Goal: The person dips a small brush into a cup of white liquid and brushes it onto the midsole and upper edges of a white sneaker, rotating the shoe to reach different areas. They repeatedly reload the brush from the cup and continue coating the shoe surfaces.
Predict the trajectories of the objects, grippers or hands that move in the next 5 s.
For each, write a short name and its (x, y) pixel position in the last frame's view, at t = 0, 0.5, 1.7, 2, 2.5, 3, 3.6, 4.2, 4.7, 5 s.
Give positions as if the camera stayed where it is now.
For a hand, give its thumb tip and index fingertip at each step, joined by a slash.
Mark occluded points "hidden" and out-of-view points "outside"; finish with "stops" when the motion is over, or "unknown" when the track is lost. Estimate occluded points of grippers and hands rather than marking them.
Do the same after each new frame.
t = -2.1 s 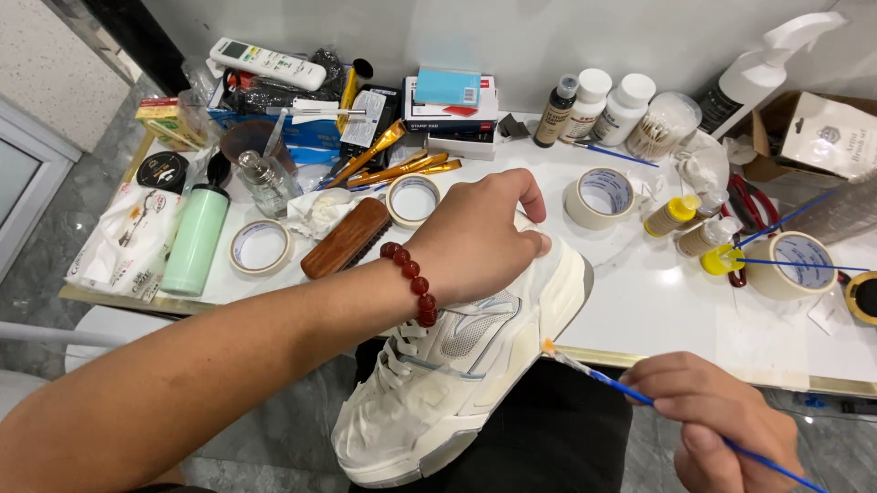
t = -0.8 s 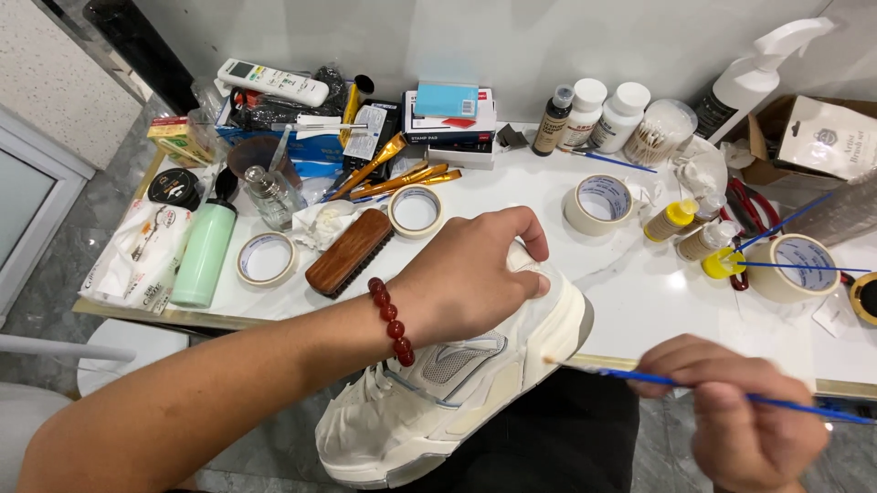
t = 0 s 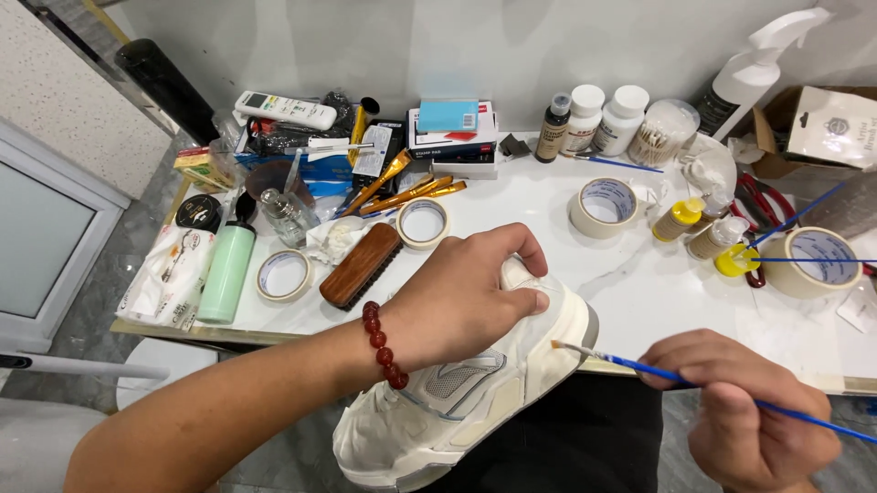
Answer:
white sneaker: (469, 383) (483, 387) (532, 370) (535, 370) (538, 362) (538, 361) (519, 375) (500, 384) (490, 382) (478, 382)
small blue-handled paintbrush: (706, 386) (695, 415) (718, 411) (692, 425) (658, 415) (717, 407) (684, 409) (682, 409) (675, 381) (664, 394)
left hand: (543, 302)/(533, 278) (548, 304)/(539, 279) (547, 333)/(539, 309) (546, 345)/(538, 321) (546, 348)/(537, 321) (541, 360)/(532, 334) (517, 365)/(504, 336) (511, 348)/(497, 322) (509, 334)/(497, 313) (506, 323)/(493, 302)
right hand: (725, 383)/(698, 368) (711, 397)/(688, 387) (734, 395)/(704, 383) (729, 421)/(698, 408) (691, 428)/(687, 425) (746, 401)/(720, 395) (720, 400)/(681, 390) (699, 407)/(674, 396) (665, 378)/(650, 367) (659, 384)/(646, 379)

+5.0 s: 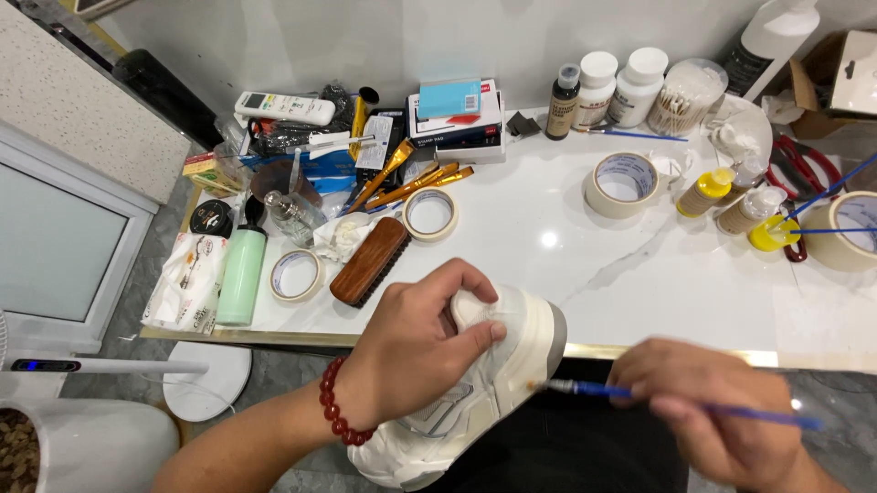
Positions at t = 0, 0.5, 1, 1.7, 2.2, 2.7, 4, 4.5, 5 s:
white sneaker: (473, 390) (458, 393) (450, 398) (473, 408) (470, 412) (460, 428) (483, 426) (475, 429) (323, 436)
small blue-handled paintbrush: (671, 401) (694, 388) (660, 391) (666, 364) (656, 364) (644, 372) (654, 376) (631, 396) (560, 310)
left hand: (500, 328)/(487, 306) (497, 318)/(488, 297) (502, 323)/(494, 301) (500, 361)/(492, 334) (490, 382)/(482, 354) (487, 400)/(483, 367) (474, 431)/(469, 403) (460, 442)/(457, 413) (313, 471)/(299, 436)
right hand: (665, 390)/(652, 384) (685, 377)/(669, 371) (652, 383)/(642, 369) (676, 352)/(651, 356) (671, 363)/(647, 362) (662, 363)/(638, 366) (678, 367)/(653, 372) (655, 386)/(633, 386) (566, 307)/(553, 306)

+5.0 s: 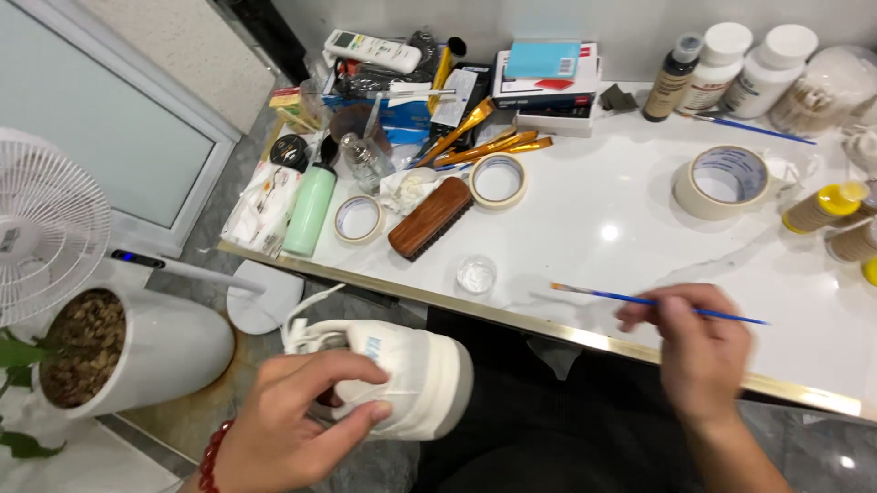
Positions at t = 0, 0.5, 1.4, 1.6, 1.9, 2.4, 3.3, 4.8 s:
white sneaker: (397, 379) (355, 375) (384, 357) (385, 356) (389, 355) (387, 352) stops
small blue-handled paintbrush: (658, 304) (495, 262) (482, 266) (490, 261) (486, 258) (478, 246) (488, 243) (502, 239)
small clear plastic cup: (476, 275) (476, 275) (462, 267) (465, 269) (471, 272) (466, 272) (466, 272) (450, 259)
left hand: (384, 409)/(376, 374) (365, 370)/(367, 338) (415, 331)/(424, 269) (415, 328)/(422, 266) (421, 330)/(422, 264) (422, 332)/(424, 259) (418, 329)/(428, 264) (413, 329)/(427, 263)
right hand: (666, 302)/(650, 298) (484, 264)/(486, 260) (482, 268)/(478, 265) (486, 262)/(481, 261) (485, 261)/(484, 258) (476, 248)/(480, 244) (487, 242)/(488, 243) (512, 232)/(507, 237)

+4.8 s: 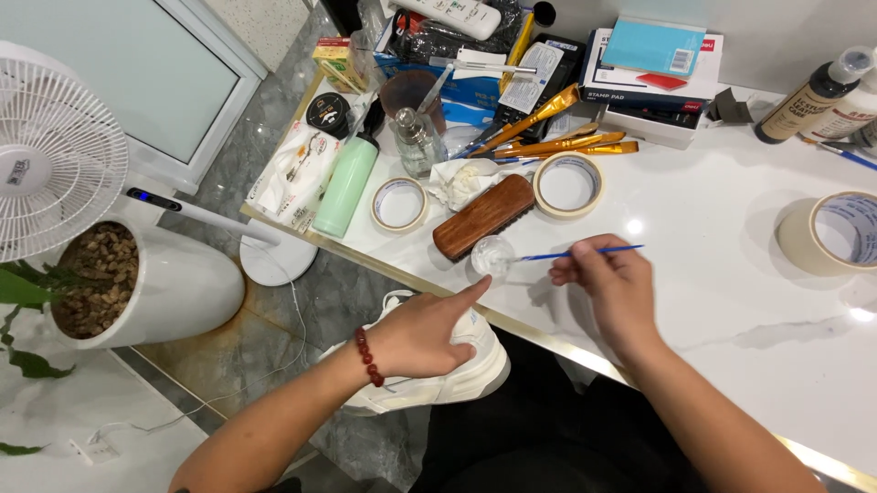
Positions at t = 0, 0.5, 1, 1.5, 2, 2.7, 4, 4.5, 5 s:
white sneaker: (436, 373) (372, 408) outside outside outside (803, 396) outside outside outside
small blue-handled paintbrush: (569, 255) (730, 351) outside outside outside outside hidden hidden outside
left hand: (462, 355)/(480, 274) (359, 447)/(329, 363) outside/(461, 480) outside outside outside outside outside outside
right hand: (582, 248)/(573, 252) (776, 371)/(748, 380) outside outside outside outside unknown

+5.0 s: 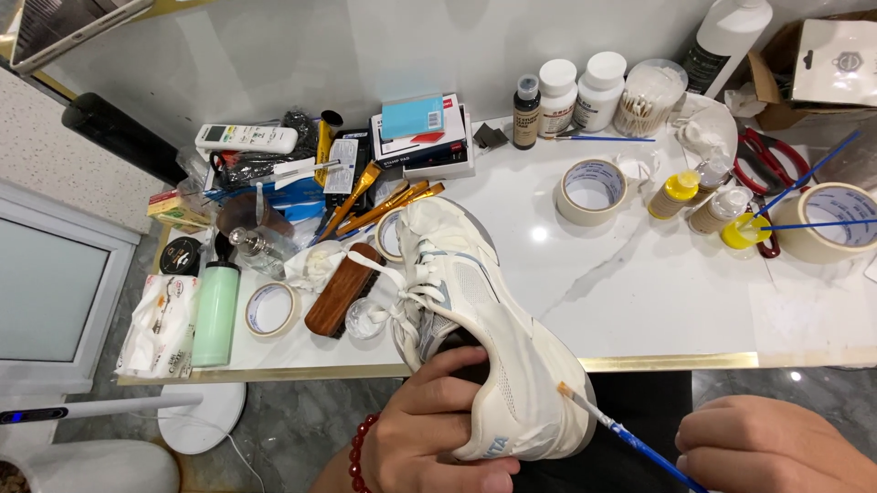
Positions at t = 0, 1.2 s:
small blue-handled paintbrush: (637, 442) (620, 459)
right hand: (684, 480)/(692, 461) (681, 490)/(693, 483)

